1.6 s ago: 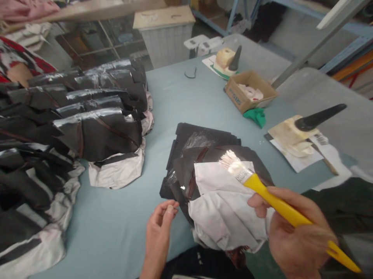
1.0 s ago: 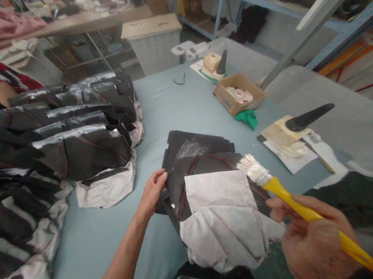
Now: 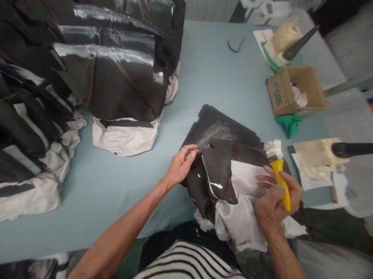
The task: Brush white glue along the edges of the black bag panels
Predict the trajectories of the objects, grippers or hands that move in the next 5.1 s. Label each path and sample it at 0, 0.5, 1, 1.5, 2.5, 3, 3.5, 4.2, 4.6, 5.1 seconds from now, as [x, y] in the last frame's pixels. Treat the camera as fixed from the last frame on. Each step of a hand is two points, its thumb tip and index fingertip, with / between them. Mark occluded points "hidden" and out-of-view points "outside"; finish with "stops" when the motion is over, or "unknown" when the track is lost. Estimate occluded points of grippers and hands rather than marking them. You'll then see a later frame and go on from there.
yellow-handled glue brush: [279, 173] [278, 173] [274, 171] [272, 171] [274, 173] [275, 174] [268, 182] [280, 173] stops
black bag panel with white lining: [240, 186] [240, 184] [240, 182] [241, 182] [259, 176] [264, 164] [249, 179] [246, 185] [242, 189] [241, 182]
left hand: [196, 154]/[198, 149] [197, 182]/[194, 175] [201, 178]/[195, 180] [186, 163]/[189, 178] [186, 148]/[183, 152] [233, 139]/[219, 147] unknown
right hand: [278, 184]/[279, 174] [280, 184]/[278, 173] [277, 180]/[274, 170] [278, 180]/[272, 170] [279, 184]/[272, 173] [279, 185]/[268, 178] [268, 182]/[256, 180] [279, 185]/[278, 174] [277, 186]/[275, 176] [280, 186]/[278, 177]

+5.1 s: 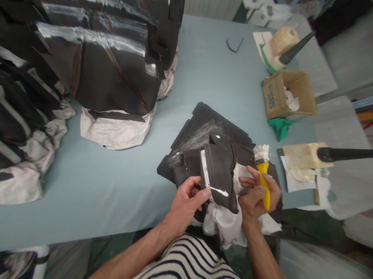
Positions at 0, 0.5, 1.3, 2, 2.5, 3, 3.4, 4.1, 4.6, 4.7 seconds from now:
yellow-handled glue brush: [263, 174] [264, 177] [261, 177] [257, 178] [257, 178] [255, 177] stops
black bag panel with white lining: [227, 180] [231, 183] [240, 187] [241, 191] [242, 193] [241, 192] [240, 191] [242, 192] stops
left hand: [213, 189]/[210, 185] [206, 177]/[204, 188] [210, 197]/[197, 176] [212, 199]/[200, 178] [211, 198]/[202, 180] [210, 198]/[206, 182] [209, 197]/[206, 183] [205, 193]/[194, 176] [203, 201]/[209, 178] [202, 201]/[207, 179]
right hand: [263, 186]/[262, 177] [262, 187]/[261, 178] [258, 189]/[253, 177] [257, 191]/[251, 178] [257, 192]/[251, 179] [254, 191]/[249, 178] [254, 189]/[248, 176] [254, 187]/[247, 174] [252, 187]/[247, 174] [251, 189]/[248, 177]

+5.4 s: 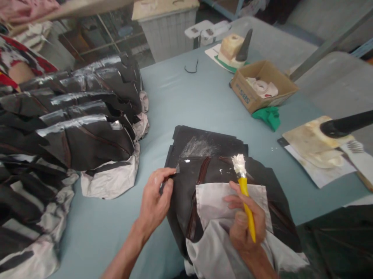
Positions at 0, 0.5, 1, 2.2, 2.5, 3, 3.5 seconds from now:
yellow-handled glue brush: [245, 195] [245, 193] [245, 190] [267, 228] [280, 250] outside [229, 229]
black bag panel with white lining: [227, 208] [225, 202] [227, 199] [233, 221] [239, 252] [238, 238] [223, 245]
left hand: [169, 179]/[175, 174] [177, 159]/[188, 155] [195, 167]/[202, 160] [186, 195]/[195, 184] [194, 237]/[197, 202] [189, 236]/[193, 231] [187, 224]/[184, 237]
right hand: [238, 212]/[236, 197] [239, 207]/[232, 194] [240, 204]/[235, 189] unknown

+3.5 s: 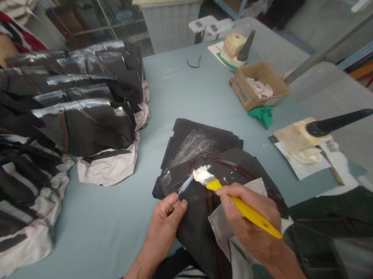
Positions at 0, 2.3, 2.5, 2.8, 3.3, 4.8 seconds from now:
yellow-handled glue brush: [230, 198] [282, 143] [291, 141] [279, 145] [252, 176] [241, 175]
black bag panel with white lining: [221, 217] hidden hidden hidden [224, 209] hidden
right hand: [225, 194]/[219, 201] [276, 138]/[271, 145] [287, 137]/[280, 142] [275, 141]/[268, 148] [243, 169]/[239, 183] [239, 173]/[234, 178]

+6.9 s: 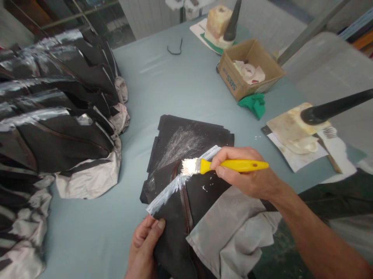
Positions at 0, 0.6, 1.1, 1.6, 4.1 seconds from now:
yellow-handled glue brush: [223, 166] [254, 149] [327, 201] [305, 173] hidden
black bag panel with white lining: [209, 215] [209, 213] [207, 230] [212, 237] [127, 267]
left hand: [166, 222]/[165, 216] [162, 208]/[157, 207] [155, 220]/[150, 214] [153, 239]/[146, 225] outside
right hand: [215, 166]/[212, 173] [259, 149]/[255, 147] [349, 207]/[319, 197] [297, 173]/[282, 180] unknown

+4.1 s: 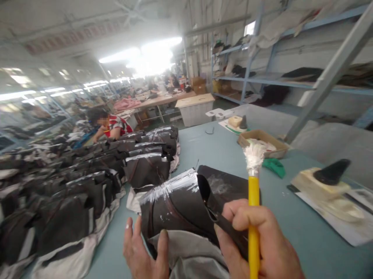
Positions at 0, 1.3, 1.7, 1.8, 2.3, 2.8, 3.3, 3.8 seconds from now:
yellow-handled glue brush: [254, 209] [201, 265] outside outside [293, 232] [240, 225] [227, 217] [207, 216]
black bag panel with white lining: [186, 225] [240, 192] stops
black bag panel with white lining: hidden hidden hidden [204, 247] [224, 260] [228, 251] [216, 234] [220, 235]
right hand: [227, 221]/[235, 230] outside [333, 250]/[372, 276] [359, 257]/outside [299, 262]/[290, 239] [241, 236]/[236, 232] [226, 220]/[227, 221] [206, 216]/[204, 216]

